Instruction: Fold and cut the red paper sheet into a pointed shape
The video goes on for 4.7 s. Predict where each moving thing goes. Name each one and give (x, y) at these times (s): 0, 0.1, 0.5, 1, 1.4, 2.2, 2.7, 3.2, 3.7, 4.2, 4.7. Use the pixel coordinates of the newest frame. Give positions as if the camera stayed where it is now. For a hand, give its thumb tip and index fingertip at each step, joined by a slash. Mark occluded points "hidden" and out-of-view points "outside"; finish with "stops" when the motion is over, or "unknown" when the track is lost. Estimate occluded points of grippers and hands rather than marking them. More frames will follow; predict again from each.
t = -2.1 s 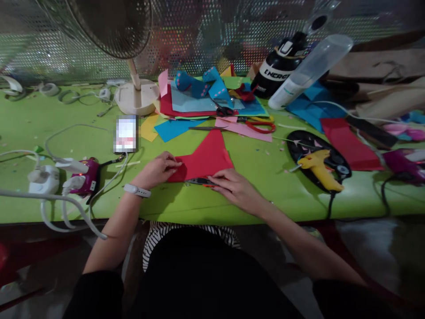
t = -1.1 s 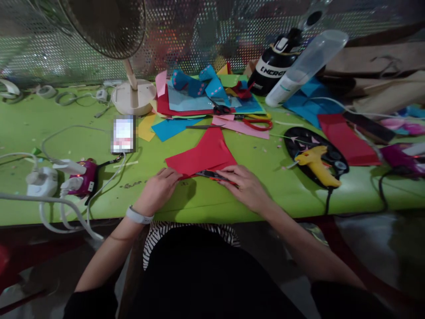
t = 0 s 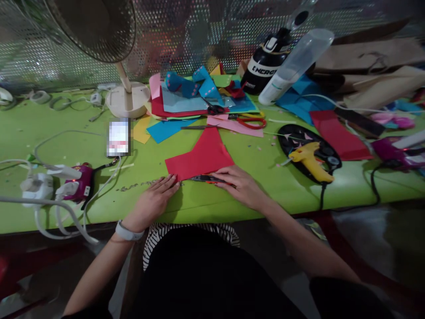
red paper sheet: (204, 158) (204, 158) (205, 158) (205, 158) (205, 159) (206, 160) (207, 160) (207, 160) (205, 162) (207, 164) (200, 167)
orange utility knife: (209, 180) (209, 180) (209, 181) (208, 181) (209, 183) (204, 184) (203, 184) (204, 185) (202, 190) (214, 137) (201, 136)
left hand: (165, 195)/(180, 184) (165, 195)/(181, 184) (165, 195)/(181, 185) (174, 199)/(177, 182) (174, 199)/(177, 182) (175, 199)/(177, 183) (174, 199)/(176, 183) (174, 199)/(176, 182) (175, 200)/(176, 181) (189, 177)/(186, 155) (190, 156)/(194, 148)
right hand: (218, 183)/(209, 176) (218, 183)/(209, 177) (219, 184)/(209, 179) (220, 184)/(209, 179) (217, 185)/(207, 179) (215, 186)/(204, 182) (214, 188)/(202, 183) (214, 188)/(203, 183) (217, 191)/(205, 185) (218, 141)/(213, 137) (205, 155)/(204, 154)

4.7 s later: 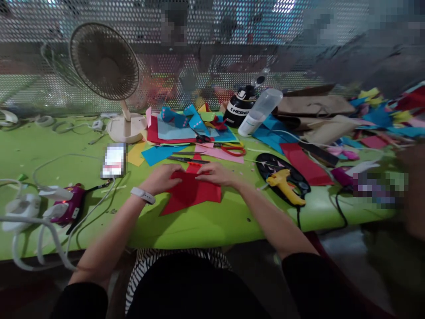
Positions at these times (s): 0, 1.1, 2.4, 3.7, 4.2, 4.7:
red paper sheet: (191, 191) (189, 187) (176, 182) (180, 178) stops
left hand: (182, 180)/(185, 173) (183, 180)/(182, 171) (176, 173)/(170, 173) (171, 164)/(172, 171) (180, 174)/(171, 158) (178, 169)/(179, 174)
right hand: (196, 180)/(195, 178) (194, 208)/(187, 201) (192, 201)/(181, 181) (186, 178)/(187, 181) stops

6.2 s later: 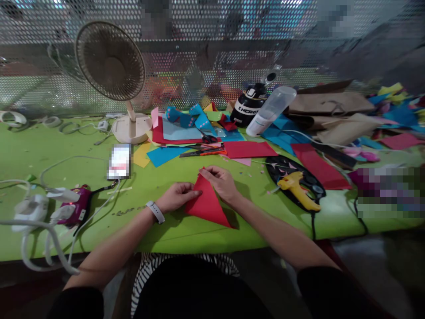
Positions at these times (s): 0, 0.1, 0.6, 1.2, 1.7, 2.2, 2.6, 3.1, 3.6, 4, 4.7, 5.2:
red paper sheet: (207, 203) (206, 203) (205, 202) (182, 181) (179, 184) (178, 183) (180, 184) (182, 183) (184, 185) stops
left hand: (203, 192)/(197, 199) (203, 193)/(197, 199) (201, 191)/(195, 198) (180, 176)/(174, 185) (175, 177)/(168, 171) (171, 175)/(169, 173) (173, 174)/(175, 170) (182, 183)/(180, 169) (189, 194)/(181, 168) (180, 195)/(175, 170) (180, 195)/(175, 171) unknown
right hand: (200, 172)/(201, 177) (200, 172)/(202, 177) (199, 172)/(200, 176) (183, 210)/(181, 185) (183, 214)/(182, 189) (182, 211)/(181, 188) (182, 211)/(182, 188) (183, 212)/(182, 187) (199, 226)/(199, 190) (202, 226)/(201, 190) (194, 231)/(193, 190) (199, 221)/(200, 186)

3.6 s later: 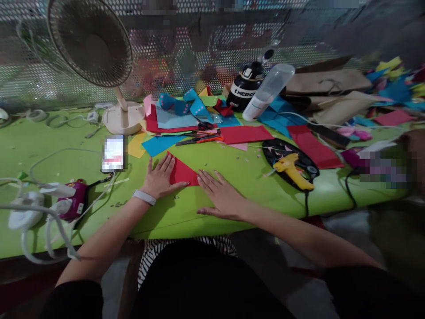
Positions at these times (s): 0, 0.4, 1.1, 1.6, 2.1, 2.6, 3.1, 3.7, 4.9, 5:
red paper sheet: (181, 174) (180, 174) (179, 173) (181, 174) (180, 174) (182, 170) (179, 171) (182, 172) (200, 185) (197, 184)
left hand: (186, 182)/(177, 157) (177, 183)/(170, 160) (176, 184)/(171, 160) unknown
right hand: (197, 212)/(195, 177) (199, 212)/(197, 177) (192, 217)/(189, 179) (196, 207)/(196, 174) (202, 216)/(197, 180) (201, 211)/(198, 179) (200, 210)/(198, 179) (196, 187)/(195, 162) (207, 183)/(197, 184) (210, 176)/(198, 179)

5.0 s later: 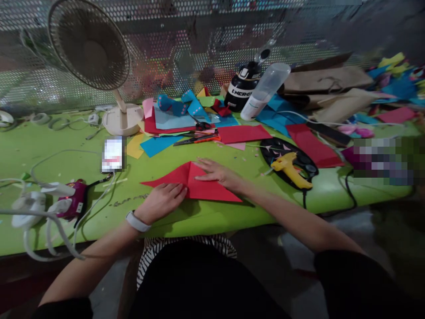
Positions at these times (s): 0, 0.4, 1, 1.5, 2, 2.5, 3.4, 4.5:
red paper sheet: (194, 183) (187, 176) stops
left hand: (180, 196)/(187, 191) (185, 195)/(184, 193) (183, 194)/(181, 197) (178, 190)/(183, 185) (201, 209)/(193, 183) stops
right hand: (207, 176)/(196, 179) (204, 198)/(194, 189) (200, 192)/(201, 194) (199, 188)/(203, 189) (198, 188)/(203, 190) (202, 187)/(206, 189) (185, 221)/(189, 189) (188, 221)/(193, 189)

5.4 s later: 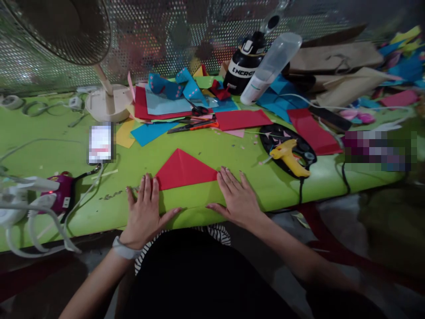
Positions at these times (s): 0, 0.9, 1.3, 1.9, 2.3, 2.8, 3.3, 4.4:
left hand: (179, 209)/(159, 176) (194, 216)/(168, 178) (179, 220)/(154, 182) (179, 220)/(153, 182) (178, 219)/(153, 182) (175, 186)/(167, 184) (187, 188)/(171, 195) (168, 195)/(176, 187)
right hand: (208, 204)/(217, 172) (210, 202)/(216, 173) (213, 181)/(217, 171) (184, 189)/(202, 186) (232, 178)/(249, 178) (185, 189)/(199, 185) (185, 190)/(200, 183) (196, 185)/(193, 187)

